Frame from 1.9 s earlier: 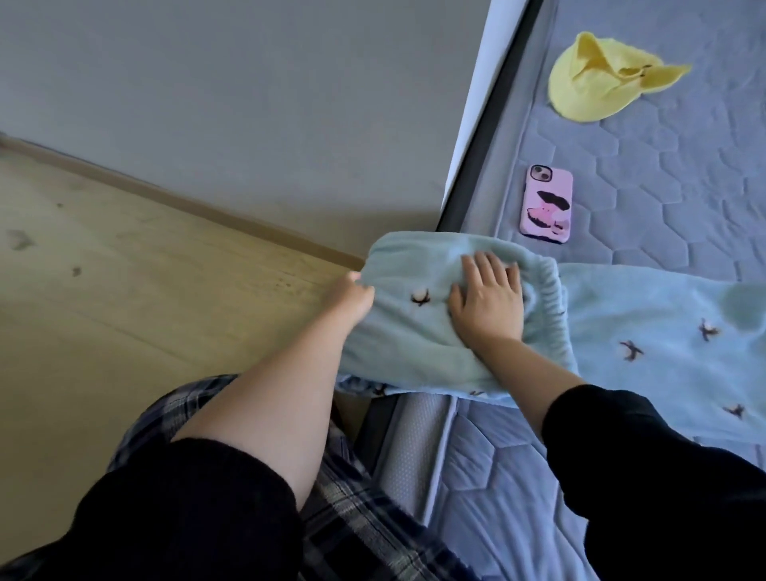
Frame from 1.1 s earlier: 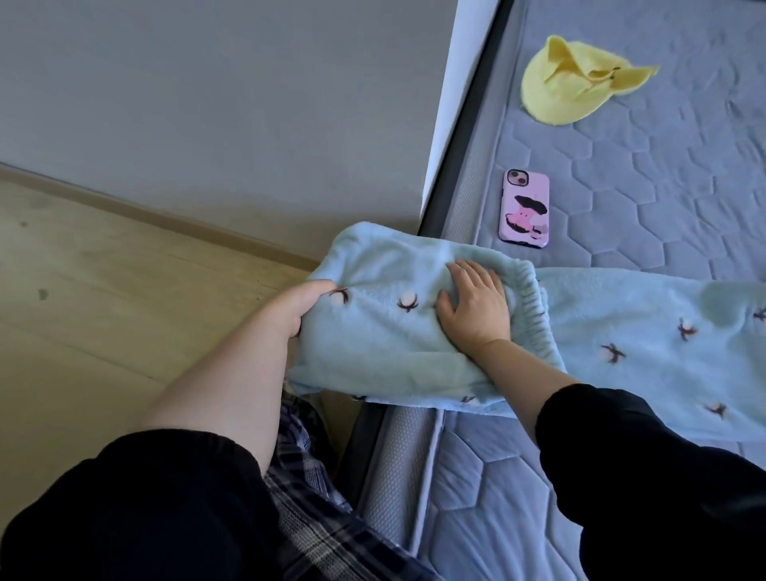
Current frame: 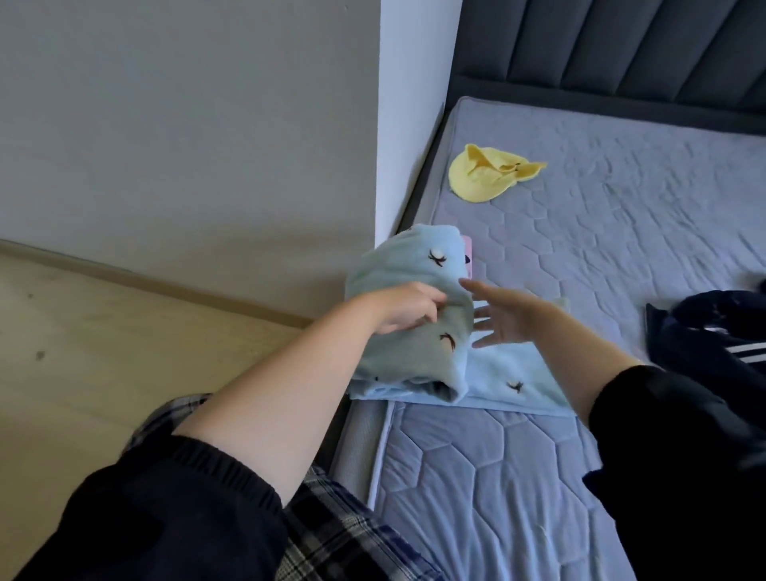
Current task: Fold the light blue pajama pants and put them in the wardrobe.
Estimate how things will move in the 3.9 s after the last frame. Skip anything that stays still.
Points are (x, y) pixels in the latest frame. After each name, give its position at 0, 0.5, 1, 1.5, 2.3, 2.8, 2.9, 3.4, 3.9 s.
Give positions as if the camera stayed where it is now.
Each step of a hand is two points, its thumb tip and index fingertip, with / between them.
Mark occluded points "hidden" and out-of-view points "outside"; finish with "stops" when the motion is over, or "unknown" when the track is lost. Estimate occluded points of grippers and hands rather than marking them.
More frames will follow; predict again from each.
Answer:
light blue pajama pants: (431, 335) (438, 304) (505, 336) (499, 325) (461, 345) (452, 345) (456, 347) (473, 336) (462, 337)
left hand: (429, 322)/(459, 312) (378, 291)/(395, 276) (470, 330)/(468, 300) (442, 312)/(426, 295) (427, 327)/(401, 320) (409, 351)/(401, 333) (408, 351)/(400, 332) (464, 370)/(437, 351) (426, 317)/(425, 334)
right hand: (456, 283)/(453, 302) (463, 258)/(456, 263) (571, 347)/(574, 352) (544, 316)/(544, 332) (389, 281)/(411, 288) (399, 274)/(415, 279) (409, 277)/(426, 280) (444, 280)/(453, 282) (460, 246)/(459, 239)

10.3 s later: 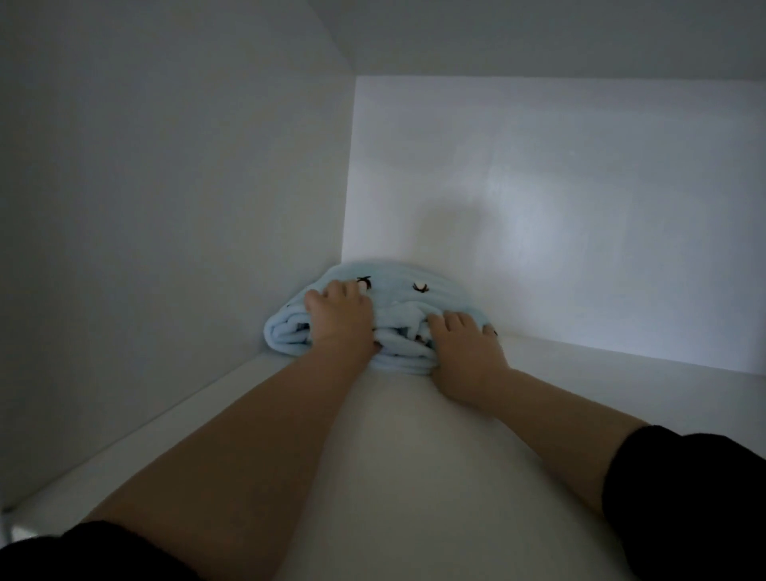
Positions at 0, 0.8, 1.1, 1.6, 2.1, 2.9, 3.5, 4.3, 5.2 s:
light blue pajama pants: (393, 314) (390, 319) (388, 317) (388, 317) (386, 360) hidden hidden hidden hidden
left hand: (380, 335)/(359, 297) (329, 338)/(326, 299) (357, 324)/(350, 285) (381, 341)/(373, 299) (718, 482)/(715, 368) unknown
right hand: (435, 358)/(431, 313) (491, 351)/(486, 346) (470, 310)/(463, 284) (452, 363)/(464, 313) outside unknown

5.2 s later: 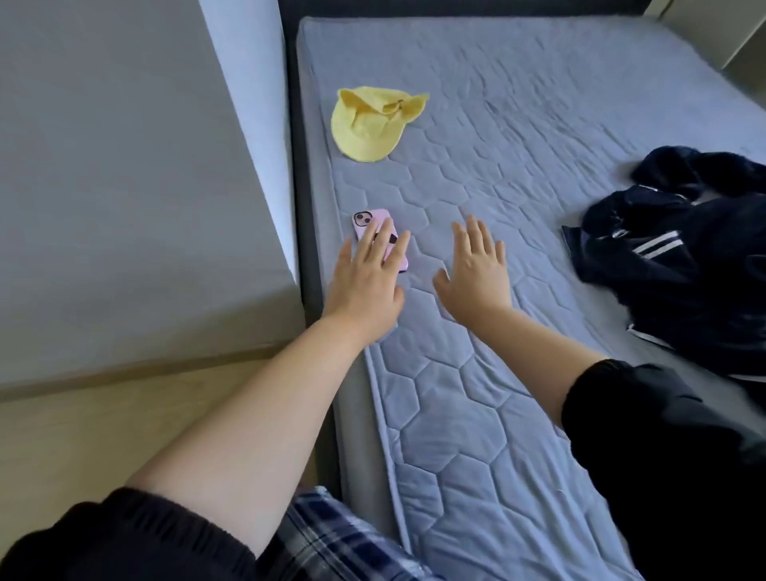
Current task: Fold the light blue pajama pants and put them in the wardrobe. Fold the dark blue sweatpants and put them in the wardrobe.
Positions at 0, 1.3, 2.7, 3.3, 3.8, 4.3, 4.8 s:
dark blue sweatpants with white stripes: (676, 270) outside (548, 335) (507, 386) (486, 394) (462, 399) (429, 426)
left hand: (398, 280)/(401, 227) (570, 387)/(573, 330) (388, 394)/(355, 361) (382, 366)/(368, 339) (388, 373)/(381, 357) (406, 409)/(398, 366) (338, 349)/(345, 349)
right hand: (444, 267)/(459, 223) (701, 371)/(696, 371) (489, 367)/(463, 336) (473, 329)/(473, 297) (465, 361)/(461, 350) (447, 351)/(451, 350) (414, 338)/(428, 358)

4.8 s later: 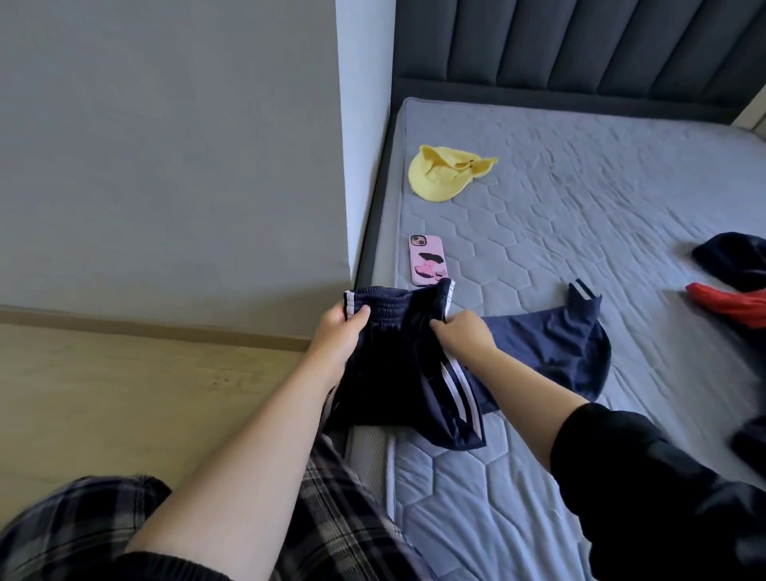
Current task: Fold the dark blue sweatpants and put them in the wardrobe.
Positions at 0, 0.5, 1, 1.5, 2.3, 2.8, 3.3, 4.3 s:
dark blue sweatpants with white stripes: (425, 365) (366, 291) outside outside outside outside outside outside
left hand: (368, 308)/(374, 308) (267, 123)/(273, 123) unknown
right hand: (434, 324)/(443, 344) (366, 161)/(364, 158) unknown

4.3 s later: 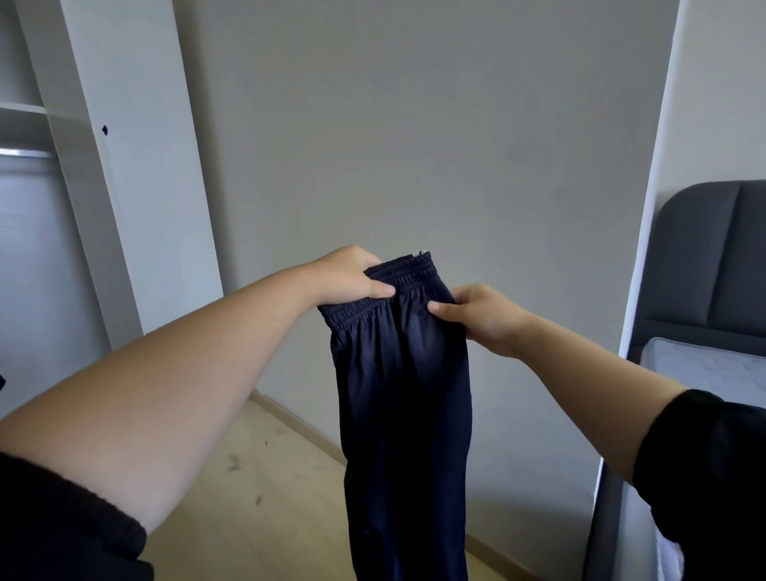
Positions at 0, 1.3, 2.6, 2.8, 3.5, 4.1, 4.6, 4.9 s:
dark blue sweatpants with white stripes: (405, 413) outside outside outside outside outside outside outside
left hand: (394, 291)/(389, 293) outside (523, 469)/(511, 468) (558, 505)/(553, 507) outside outside (506, 531)/(496, 527) (471, 510)/(467, 506)
right hand: (425, 308)/(418, 314) outside outside outside outside outside outside outside

